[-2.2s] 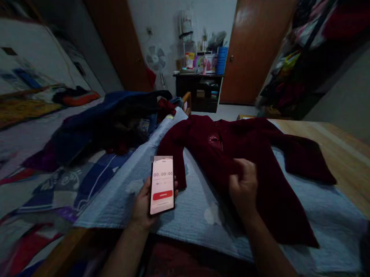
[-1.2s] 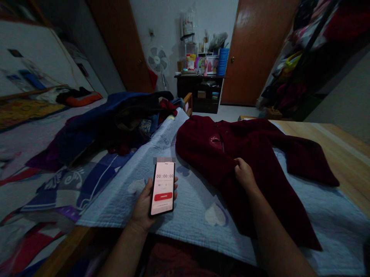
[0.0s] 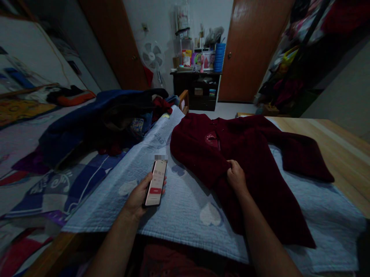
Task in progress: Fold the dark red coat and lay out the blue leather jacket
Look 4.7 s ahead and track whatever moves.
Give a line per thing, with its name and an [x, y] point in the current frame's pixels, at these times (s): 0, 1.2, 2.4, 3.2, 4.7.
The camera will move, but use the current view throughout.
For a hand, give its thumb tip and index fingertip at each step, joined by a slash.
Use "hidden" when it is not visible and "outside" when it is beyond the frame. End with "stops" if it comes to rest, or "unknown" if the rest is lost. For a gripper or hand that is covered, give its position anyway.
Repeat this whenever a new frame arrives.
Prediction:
dark red coat: [243, 162] [241, 162] [239, 162] [237, 163] [232, 166]
left hand: [155, 175]/[161, 173] [167, 180]/[160, 172] [166, 181]/[159, 173] [163, 179]/[157, 172] [189, 164]/[191, 157]
right hand: [230, 170]/[225, 163] [227, 171]/[222, 164] [214, 174]/[209, 169] [188, 191]/[184, 186] [283, 185]/[277, 184]

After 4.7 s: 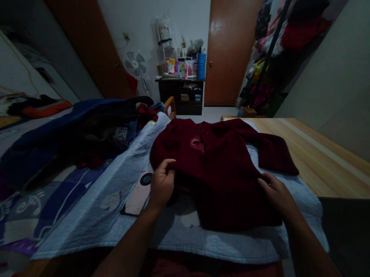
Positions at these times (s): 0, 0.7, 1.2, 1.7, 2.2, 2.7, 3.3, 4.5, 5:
dark red coat: [215, 166] [208, 168] stops
left hand: [174, 168]/[176, 162] [138, 212]/[155, 190] [195, 216]/[203, 194] [225, 236]/[243, 228] [203, 172]/[198, 165] [195, 168]/[197, 161] [190, 179]/[191, 168] [197, 185]/[195, 187] [200, 187]/[199, 189]
right hand: [258, 178]/[255, 178] [261, 192]/[266, 181] [277, 190]/[273, 178] [211, 176]/[211, 165] [217, 174]/[214, 169] [218, 153]/[219, 150] [202, 182]/[205, 179] [203, 188]/[203, 184] [206, 183]/[205, 184]

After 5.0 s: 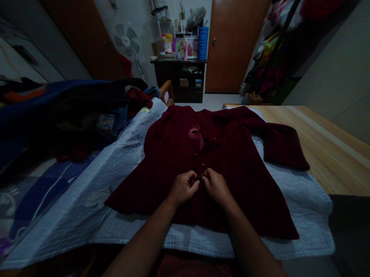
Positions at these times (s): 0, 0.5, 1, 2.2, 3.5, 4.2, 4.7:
left hand: [198, 182]/[197, 183] [198, 181]/[197, 183] [197, 181]/[197, 184] [198, 181]/[197, 184] [190, 181]/[192, 171] [190, 182]/[194, 171] [150, 171]/[144, 158]
right hand: [205, 177]/[204, 178] [203, 178]/[201, 176] [202, 178]/[200, 177] [203, 178]/[202, 178] [198, 177]/[200, 179] [198, 176]/[200, 179] [250, 176]/[258, 167]

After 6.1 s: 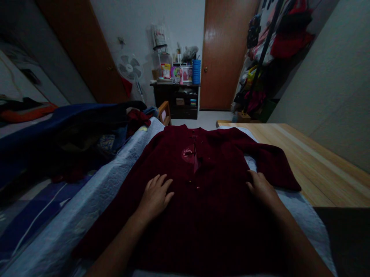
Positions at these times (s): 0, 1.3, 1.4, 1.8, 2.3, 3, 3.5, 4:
left hand: [171, 192]/[172, 180] [157, 169]/[150, 162] [158, 165]/[157, 162] [155, 152]/[151, 145] [146, 166]/[142, 157] [139, 186]/[134, 167] [169, 141]/[166, 135] unknown
right hand: [248, 181]/[248, 171] [229, 147]/[229, 147] [230, 145]/[230, 143] [239, 137]/[240, 133] [250, 157]/[250, 150] [254, 187]/[245, 177] [229, 144]/[233, 134] [242, 132]/[244, 129]

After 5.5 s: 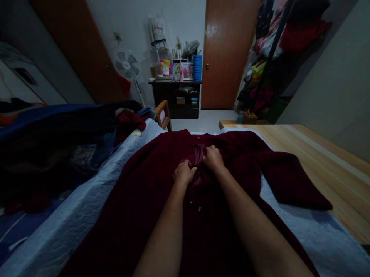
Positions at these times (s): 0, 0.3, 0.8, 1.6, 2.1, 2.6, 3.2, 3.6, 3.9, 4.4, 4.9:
left hand: [195, 168]/[191, 166] [194, 170]/[191, 165] [192, 177]/[192, 164] [192, 166]/[189, 155] [195, 185]/[195, 169] [190, 206]/[203, 195] [193, 209]/[199, 205] [195, 205]/[199, 204] [196, 206]/[201, 205] [197, 206]/[203, 205] [196, 203]/[201, 204]
right hand: [206, 157]/[207, 153] [209, 159]/[214, 154] [214, 149]/[212, 152] [203, 158]/[200, 154] [203, 203]/[199, 202] [202, 209]/[198, 205] [200, 208]/[197, 205] [200, 205]/[194, 204] [202, 207]/[197, 202] [200, 206]/[201, 197] [202, 206]/[200, 197]

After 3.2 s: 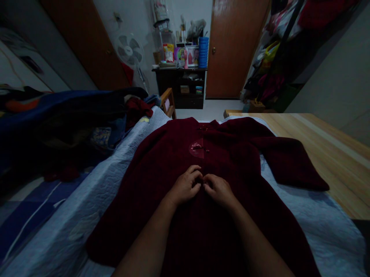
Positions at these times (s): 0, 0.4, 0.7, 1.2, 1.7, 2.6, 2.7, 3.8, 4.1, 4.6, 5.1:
right hand: [205, 185]/[202, 184] [206, 183]/[200, 182] [207, 184]/[202, 180] [206, 184]/[206, 177] [207, 184]/[205, 177] [207, 184]/[204, 176] [207, 184]/[203, 179] [207, 184]/[201, 182] stops

